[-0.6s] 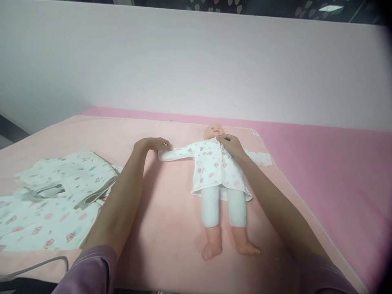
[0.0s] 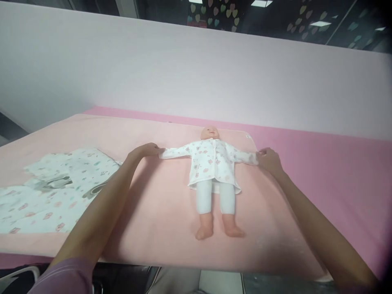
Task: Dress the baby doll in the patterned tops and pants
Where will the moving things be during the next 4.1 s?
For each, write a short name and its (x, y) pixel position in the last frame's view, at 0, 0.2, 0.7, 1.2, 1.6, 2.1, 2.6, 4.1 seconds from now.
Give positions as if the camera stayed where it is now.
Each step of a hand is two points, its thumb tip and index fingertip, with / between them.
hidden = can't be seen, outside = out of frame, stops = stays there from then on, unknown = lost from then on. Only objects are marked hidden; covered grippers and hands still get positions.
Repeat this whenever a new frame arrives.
white patterned baby top: (213, 162) (212, 161) (213, 162) (214, 162) (215, 162) (215, 165) (212, 165) (216, 169)
left hand: (165, 152)/(159, 155) (166, 150)/(160, 154) (179, 158)/(178, 152) (189, 186)/(189, 182) (201, 190)/(199, 183) (176, 161)/(173, 168) (195, 144)/(194, 142) (166, 164)/(170, 158)
right hand: (256, 153)/(258, 153) (259, 160)/(262, 163) (255, 167)/(255, 165) (236, 192)/(238, 189) (232, 191)/(236, 189) (258, 175)/(266, 182) (233, 151)/(229, 145) (248, 183)/(246, 165)

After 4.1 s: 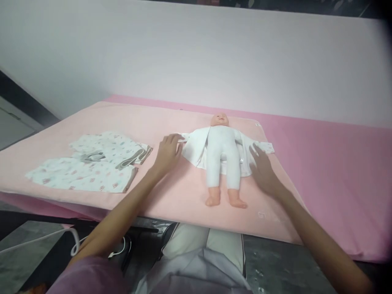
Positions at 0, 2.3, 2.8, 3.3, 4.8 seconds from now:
right hand: (252, 165)/(252, 149) (203, 279)/(197, 277) (204, 277)/(197, 275) stops

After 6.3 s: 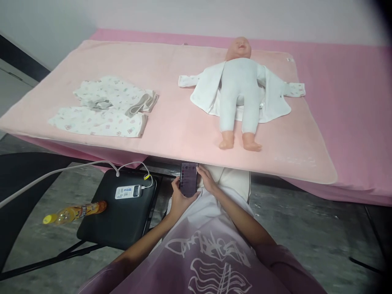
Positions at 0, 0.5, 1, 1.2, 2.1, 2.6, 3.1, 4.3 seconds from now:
dark smartphone: (189, 179) (199, 178) (208, 178) stops
left hand: (199, 191)/(181, 177) (197, 184)/(188, 175) (201, 179)/(196, 172) (199, 179)/(194, 172) (198, 178)/(195, 172) (198, 177)/(195, 172) (198, 177)/(195, 172) (193, 176)/(195, 172)
right hand: (196, 167)/(189, 168) (203, 164)/(195, 161) (210, 163)/(202, 163) (210, 163)/(203, 162) (210, 163)/(203, 159) (206, 164)/(204, 157) (210, 163)/(205, 158) (208, 167)/(203, 160)

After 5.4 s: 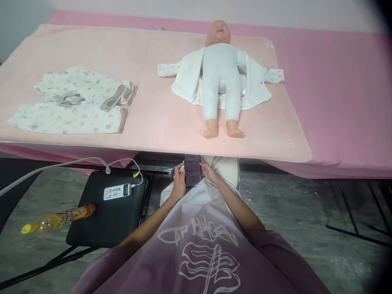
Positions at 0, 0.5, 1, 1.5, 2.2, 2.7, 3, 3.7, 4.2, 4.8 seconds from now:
right hand: (199, 164)/(192, 156) (199, 164)/(192, 156) (198, 165)/(192, 156) (197, 167)/(192, 156) (194, 171)/(191, 156) (195, 169)/(192, 156) (192, 183)/(194, 159) (193, 174)/(193, 160) (193, 175)/(193, 159) (196, 175)/(194, 162)

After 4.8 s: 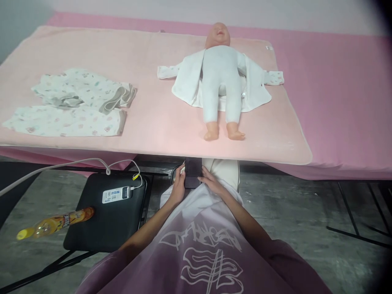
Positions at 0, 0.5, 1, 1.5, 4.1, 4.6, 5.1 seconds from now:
white patterned baby pants: (66, 122) (66, 122) (66, 122) (66, 122) outside (284, 5) (271, 33)
right hand: (197, 177)/(194, 165) (198, 172)/(195, 160) (201, 167)/(199, 159) (203, 167)/(202, 159) unknown

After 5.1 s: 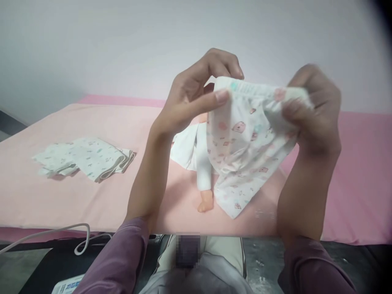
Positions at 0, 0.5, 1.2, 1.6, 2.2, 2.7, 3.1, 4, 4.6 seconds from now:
white patterned baby pants: (251, 137) (243, 139) (246, 127) (241, 135) (246, 125) (225, 188) (215, 211) (221, 194) (221, 194)
left hand: (228, 93)/(227, 92) (233, 86)/(229, 94) (233, 116)/(220, 111) (234, 117)/(224, 118) (236, 125)/(235, 112) (222, 191)/(217, 180) (200, 204)/(201, 205) (187, 255)/(183, 246) (188, 222)/(187, 223)

